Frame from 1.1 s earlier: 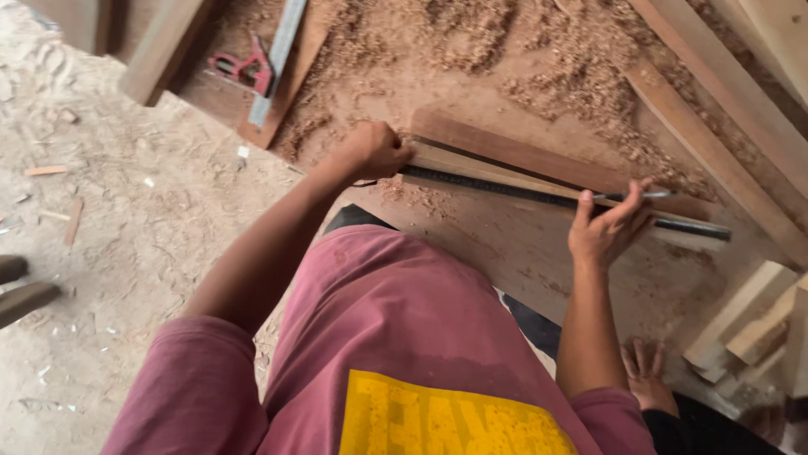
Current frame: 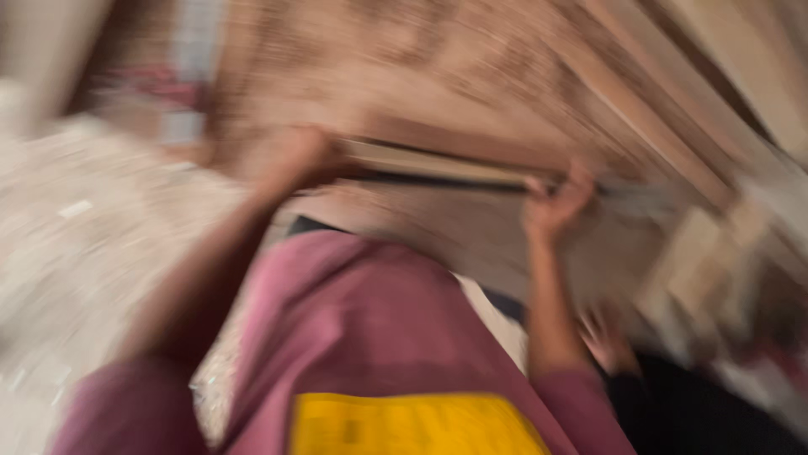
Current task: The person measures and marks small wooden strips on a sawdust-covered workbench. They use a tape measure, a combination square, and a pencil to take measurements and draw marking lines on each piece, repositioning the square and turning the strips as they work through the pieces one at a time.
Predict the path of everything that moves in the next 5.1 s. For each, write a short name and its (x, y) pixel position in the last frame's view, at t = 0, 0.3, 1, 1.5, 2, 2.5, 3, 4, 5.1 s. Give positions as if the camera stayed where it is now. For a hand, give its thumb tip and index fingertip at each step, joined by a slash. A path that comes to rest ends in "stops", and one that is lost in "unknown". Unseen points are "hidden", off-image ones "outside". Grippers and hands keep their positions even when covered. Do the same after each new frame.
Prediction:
grey and black marking pencil: (583, 191) (589, 184) (435, 154) (442, 130) (426, 137) (404, 175) (427, 169) (415, 179) (418, 184)
tape measure with black blade: (486, 185) (494, 190) (506, 190) (491, 193) (492, 187) (484, 196) (503, 195) (499, 196) (495, 195)
left hand: (358, 160)/(339, 167) (353, 166)/(336, 170) (347, 169)/(337, 165) (346, 170)/(341, 166) (347, 166)/(343, 161) (338, 177)/(333, 181) (340, 169)/(333, 170) (349, 169)/(339, 166) (350, 170)/(342, 169)
right hand: (539, 168)/(601, 154) (541, 176)/(602, 159) (403, 150)/(395, 159) (414, 136)/(416, 125) (402, 144)/(411, 125) (384, 185)/(390, 168) (418, 176)/(404, 150) (372, 177)/(381, 178) (375, 180)/(386, 181)

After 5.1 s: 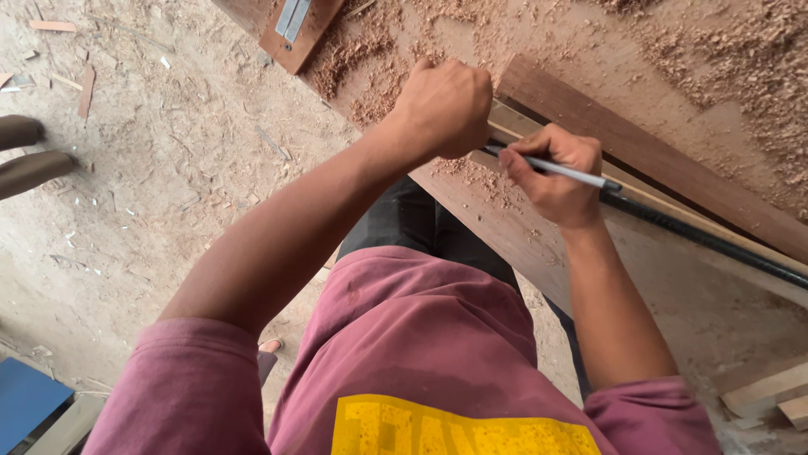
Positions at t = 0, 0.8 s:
grey and black marking pencil: (555, 168) (538, 184)
left hand: (473, 120)/(463, 116) (463, 123)/(457, 131)
right hand: (504, 146)/(515, 150) (484, 167)/(504, 163)

